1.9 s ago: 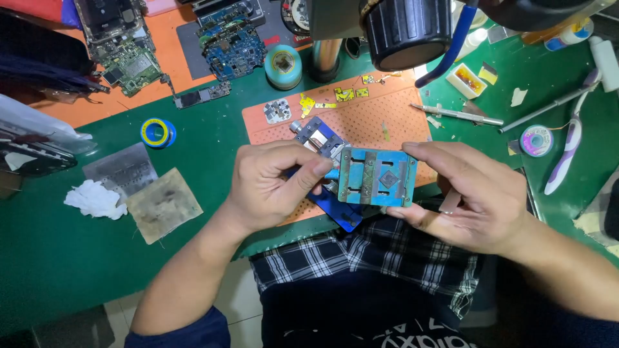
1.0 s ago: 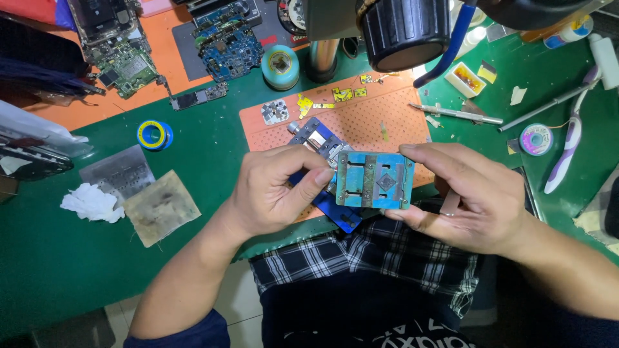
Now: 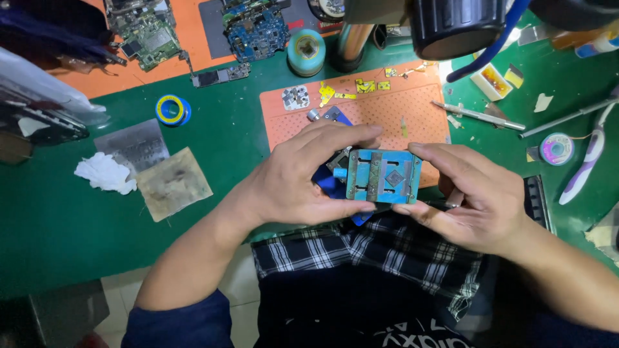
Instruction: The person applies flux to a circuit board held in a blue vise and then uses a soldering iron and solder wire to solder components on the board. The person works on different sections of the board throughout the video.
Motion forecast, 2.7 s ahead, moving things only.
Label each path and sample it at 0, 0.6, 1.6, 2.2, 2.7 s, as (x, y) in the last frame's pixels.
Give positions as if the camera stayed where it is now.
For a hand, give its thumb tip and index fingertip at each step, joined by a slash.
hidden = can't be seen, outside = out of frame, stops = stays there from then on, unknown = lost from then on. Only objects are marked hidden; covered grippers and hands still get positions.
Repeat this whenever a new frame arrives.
small light-blue chip vise: (381, 176) (197, 193) (192, 173) (199, 172) (199, 172)
amber flux dispenser: (578, 37) (578, 37) (578, 37) (585, 36) outside
metal tweezers: (455, 199) (457, 171) (573, 110) (585, 122) (585, 122)
left hand: (374, 211)/(374, 132) (216, 211)/(157, 169) (196, 197)/(129, 151) (210, 198)/(178, 163) (283, 93)/(278, 95)
right hand: (402, 206)/(420, 148) (462, 187)/(447, 173) (580, 121)/(585, 109) (607, 34)/outside outside

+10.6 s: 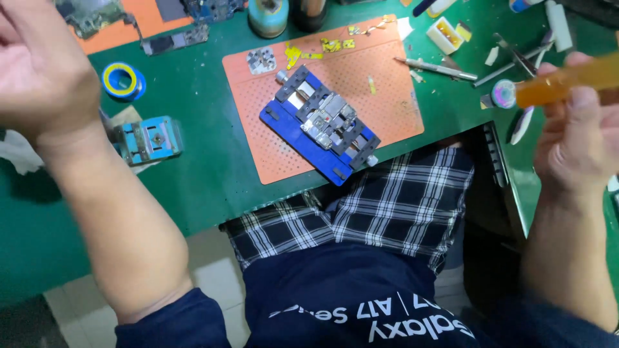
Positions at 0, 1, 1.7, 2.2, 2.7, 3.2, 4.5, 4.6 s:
amber flux dispenser: (573, 81) outside stops
blue and yellow solder wire spool: (123, 81) (123, 81) (123, 81) (123, 81) (123, 81) (123, 81) (397, 221) (391, 209)
left hand: outside/(17, 68) outside (205, 5)/(208, 16) (230, 16)/(230, 20) outside outside (412, 236)/(425, 211) (400, 230)/(431, 194)
right hand: (587, 85)/(609, 56) (439, 14)/(463, 1) (408, 15)/(422, 30) (441, 13)/(458, 27) (440, 25)/(448, 15) (421, 196)/(427, 200) (418, 214)/(418, 196) (432, 206)/(435, 193)

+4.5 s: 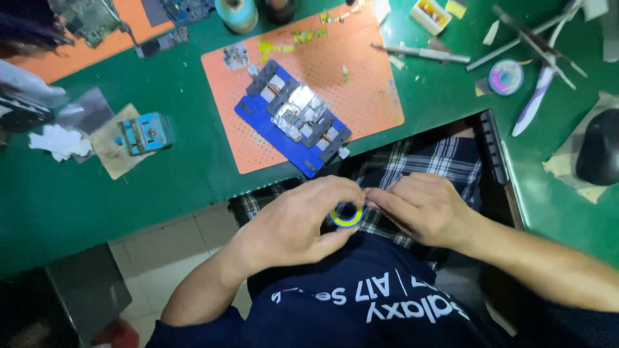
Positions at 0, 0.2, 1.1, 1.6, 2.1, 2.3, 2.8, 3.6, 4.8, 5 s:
blue and yellow solder wire spool: (346, 213) (337, 201) (223, 140) (158, 105) (159, 80) (184, 80) (208, 101) (213, 101) (231, 135) (230, 134)
green-handled soldering iron: hidden hidden hidden hidden hidden (371, 153) (363, 138) (355, 138) (330, 119) (330, 122)
dark blue vise with circuit board: (293, 118) (293, 118) (293, 118) (293, 118) (293, 118) (293, 118) (295, 119) (288, 112) (259, 98) (254, 96)
left hand: (348, 228)/(358, 205) (331, 222)/(359, 189) (124, 79)/(90, 37) (183, 111)/(142, 54) (169, 71)/(164, 78) (200, 71)/(196, 77) (221, 89)/(217, 93) (223, 82)/(218, 84) (241, 119)/(233, 116) (240, 118)/(232, 115)

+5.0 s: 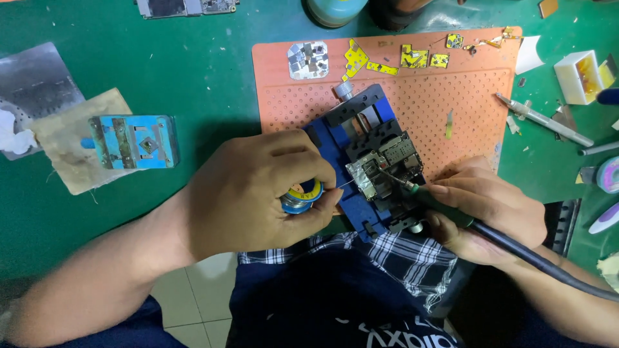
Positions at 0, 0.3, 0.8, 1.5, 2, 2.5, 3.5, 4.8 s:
blue and yellow solder wire spool: (302, 195) (301, 195) (302, 196) (305, 194) (302, 194) (278, 167) (289, 146) (279, 136)
green-handled soldering iron: (447, 210) (443, 208) (439, 209) (438, 209) (440, 209) (440, 209) (436, 211) (432, 214)
left hand: (341, 196)/(330, 190) (341, 195)/(330, 191) (341, 193)/(329, 190) (341, 190)/(331, 189) (341, 192)/(331, 186) (331, 160)/(313, 151) (332, 152)/(327, 117) (311, 133)/(316, 109)
right hand: (429, 215)/(436, 193) (424, 214)/(432, 195) (420, 214)/(428, 195) (419, 215)/(425, 195) (421, 216)/(427, 195) (421, 214)/(426, 194) (418, 216)/(423, 197) (420, 222)/(419, 216)

